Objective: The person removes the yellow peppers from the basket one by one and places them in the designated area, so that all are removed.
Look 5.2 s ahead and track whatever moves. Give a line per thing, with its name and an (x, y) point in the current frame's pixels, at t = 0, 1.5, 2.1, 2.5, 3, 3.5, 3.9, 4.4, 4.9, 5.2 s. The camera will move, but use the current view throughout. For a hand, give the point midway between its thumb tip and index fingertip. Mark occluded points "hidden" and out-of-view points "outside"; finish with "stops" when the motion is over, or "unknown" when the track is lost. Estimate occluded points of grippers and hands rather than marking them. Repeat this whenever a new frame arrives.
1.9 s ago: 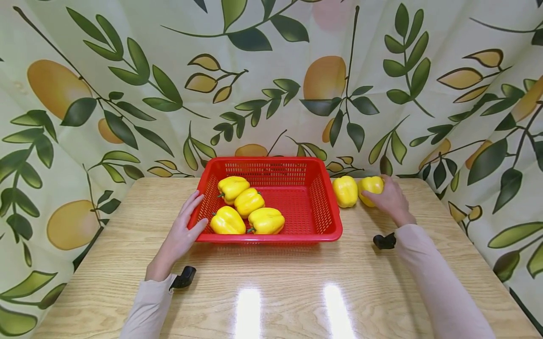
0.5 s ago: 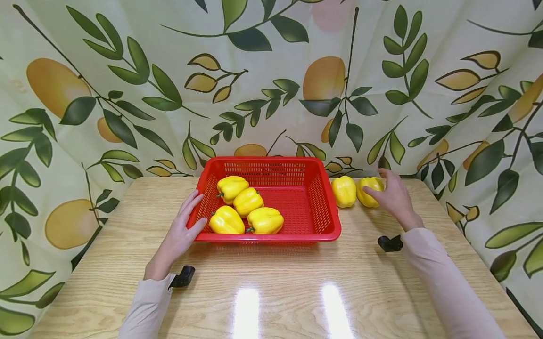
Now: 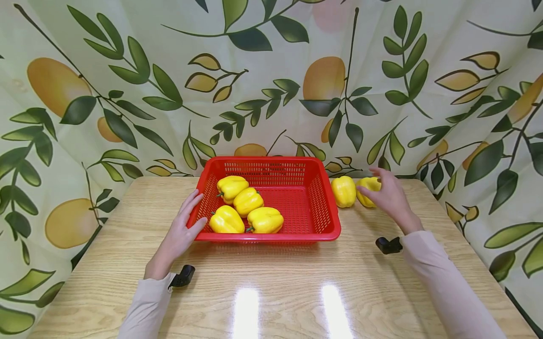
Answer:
right hand: (369, 178) (338, 189) (321, 196) (308, 203) (289, 211) (272, 217) (268, 220) (265, 222) stops

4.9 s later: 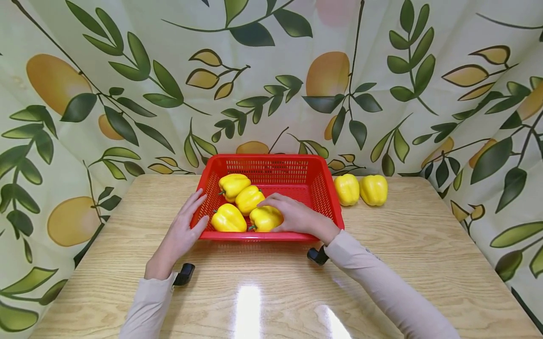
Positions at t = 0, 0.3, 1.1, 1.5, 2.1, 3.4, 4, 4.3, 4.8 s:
yellow bell pepper: (267, 218) (269, 219) (270, 218) (271, 216) (274, 212) (295, 201) (308, 196) (315, 192) (329, 187)
right hand: (265, 223) (266, 222) (267, 220) (268, 217) (270, 213) (295, 201) (309, 196) (317, 193) (331, 186)

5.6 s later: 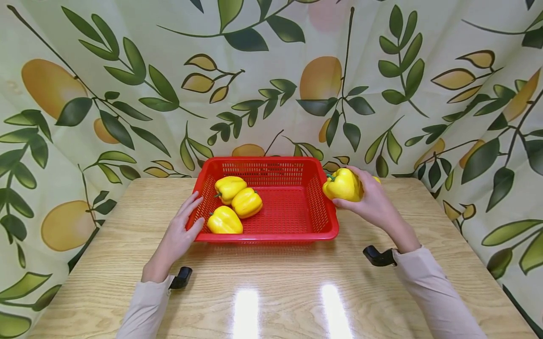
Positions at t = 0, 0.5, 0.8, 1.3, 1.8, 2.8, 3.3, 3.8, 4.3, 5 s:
yellow bell pepper: (343, 186) (354, 188) (360, 189) (371, 189) (380, 187) (396, 184) (399, 184) (399, 187) (399, 189) (398, 192)
right hand: (345, 184) (356, 185) (361, 186) (375, 185) (385, 182) (403, 176) (407, 177) (407, 180) stops

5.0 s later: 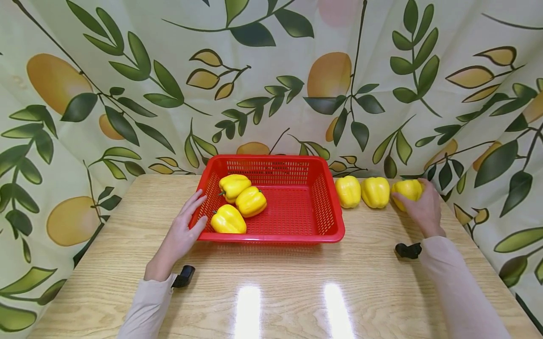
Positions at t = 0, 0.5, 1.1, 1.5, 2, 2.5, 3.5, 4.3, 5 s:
right hand: (415, 186) (415, 189) (413, 188) (415, 188) (414, 186) (410, 184) (392, 185) (372, 187) (354, 192)

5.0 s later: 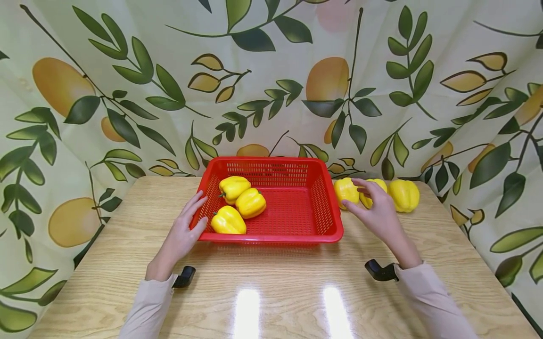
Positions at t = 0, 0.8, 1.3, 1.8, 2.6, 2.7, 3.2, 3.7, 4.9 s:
right hand: (352, 193) (329, 199) (315, 204) (303, 212) (285, 216) (282, 217) (268, 217) (255, 216) (230, 217)

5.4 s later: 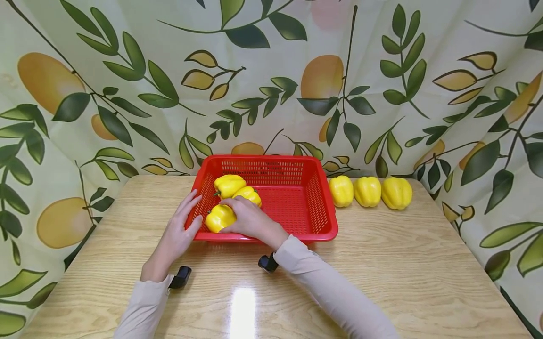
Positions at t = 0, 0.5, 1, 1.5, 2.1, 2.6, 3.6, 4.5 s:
yellow bell pepper: (222, 219) (222, 220) (225, 220) (230, 220) (228, 218) (226, 216) (231, 210) (250, 202)
right hand: (220, 219) (222, 220) (222, 220) (224, 222) (221, 217) (221, 214) (227, 208) (248, 203)

